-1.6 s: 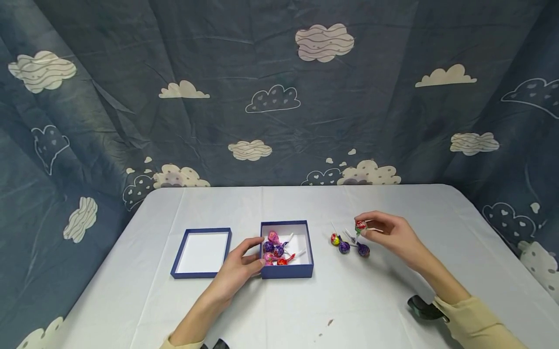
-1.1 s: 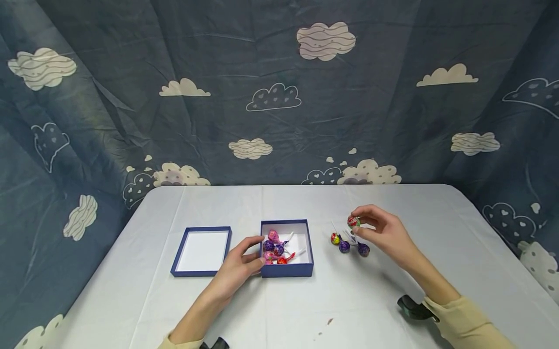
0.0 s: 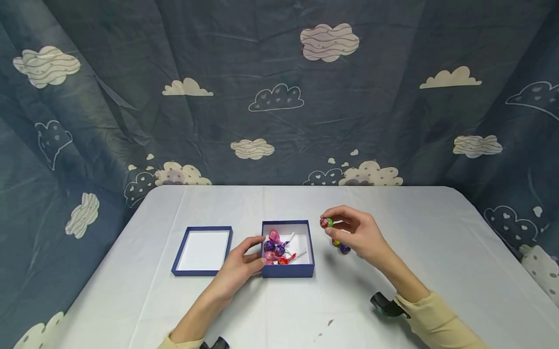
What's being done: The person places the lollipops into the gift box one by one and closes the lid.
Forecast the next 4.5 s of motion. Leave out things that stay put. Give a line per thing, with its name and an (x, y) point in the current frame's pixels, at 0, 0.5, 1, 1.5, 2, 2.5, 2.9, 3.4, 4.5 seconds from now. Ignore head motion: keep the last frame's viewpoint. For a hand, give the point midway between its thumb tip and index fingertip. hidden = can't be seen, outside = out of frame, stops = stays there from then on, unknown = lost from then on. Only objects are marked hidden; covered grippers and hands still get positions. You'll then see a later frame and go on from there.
green and red lollipop: (326, 223) (296, 229) (292, 236) (289, 247) (290, 249) stops
right hand: (332, 223) (303, 230) (297, 237) (297, 247) (297, 251) (297, 252) (296, 251) (295, 236) (349, 229)

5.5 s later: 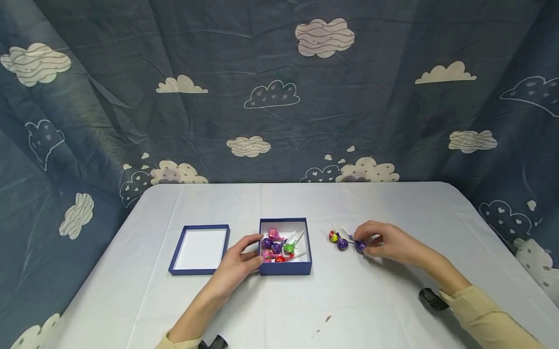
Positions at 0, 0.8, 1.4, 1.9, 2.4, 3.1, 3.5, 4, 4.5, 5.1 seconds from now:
purple lollipop: (360, 247) (359, 249) (355, 243) (353, 240) (347, 235) (332, 225) (323, 221) (302, 224) (283, 226) (274, 232)
right hand: (365, 246) (364, 249) (361, 243) (356, 240) (351, 235) (335, 226) (327, 222) (307, 223) (289, 226) (281, 231)

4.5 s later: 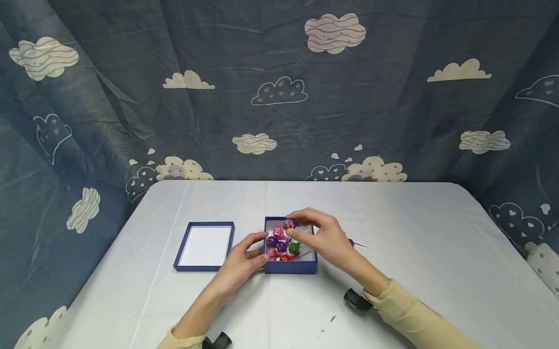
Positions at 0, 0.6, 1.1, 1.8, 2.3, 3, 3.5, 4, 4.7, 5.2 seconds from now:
purple lollipop: (289, 225) (280, 231) (282, 233) (285, 235) stops
right hand: (295, 225) (287, 230) (285, 233) (287, 233) (287, 231) (313, 224) (340, 224) (354, 234) (353, 244) (354, 245)

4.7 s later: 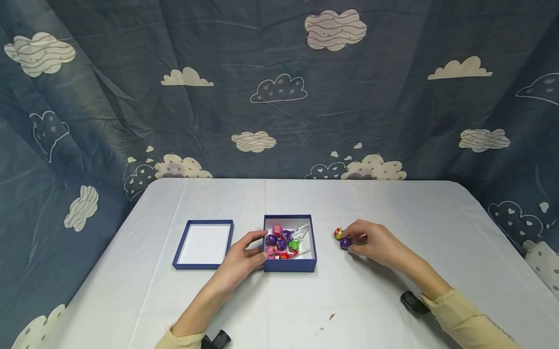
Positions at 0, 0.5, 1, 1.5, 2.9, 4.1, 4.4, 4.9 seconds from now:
purple lollipop: (345, 243) (343, 244) (343, 250) (344, 252) (335, 236) (289, 237) (287, 241) (283, 247)
right hand: (353, 243) (353, 243) (351, 250) (349, 252) (339, 236) (296, 237) (292, 241) (290, 249)

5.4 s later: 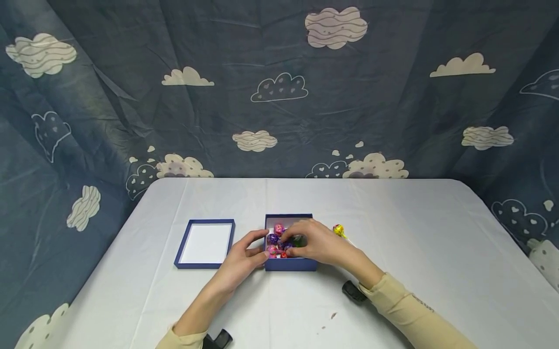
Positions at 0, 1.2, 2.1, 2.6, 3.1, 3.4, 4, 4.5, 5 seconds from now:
yellow and red lollipop: (338, 230) (338, 230) (339, 230) (338, 231) (340, 232) (339, 229) (332, 223) (316, 221) (296, 231)
right hand: (292, 247) (335, 226) (346, 229) (343, 232) (346, 233) (344, 231) (338, 224) (321, 221) (302, 233)

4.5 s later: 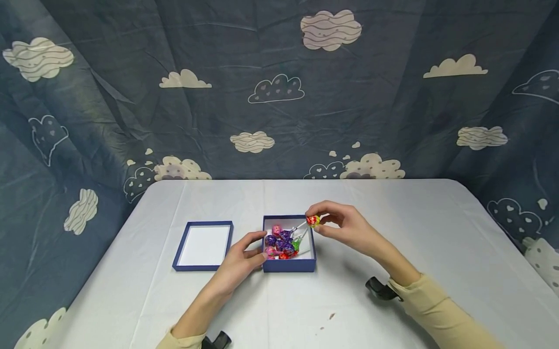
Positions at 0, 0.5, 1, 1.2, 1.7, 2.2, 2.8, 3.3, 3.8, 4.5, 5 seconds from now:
yellow and red lollipop: (314, 221) (294, 231) (292, 247) (292, 249) (291, 251) (290, 252) (296, 254) (302, 256) stops
left hand: (275, 242) (276, 241) (276, 241) (276, 241) (276, 241) (276, 241) (276, 241) (275, 241) (271, 240) (223, 231) (189, 233)
right hand: (318, 222) (300, 233) (299, 247) (300, 250) (298, 252) (298, 253) (297, 250) (295, 243) (296, 242) (268, 247) (241, 249)

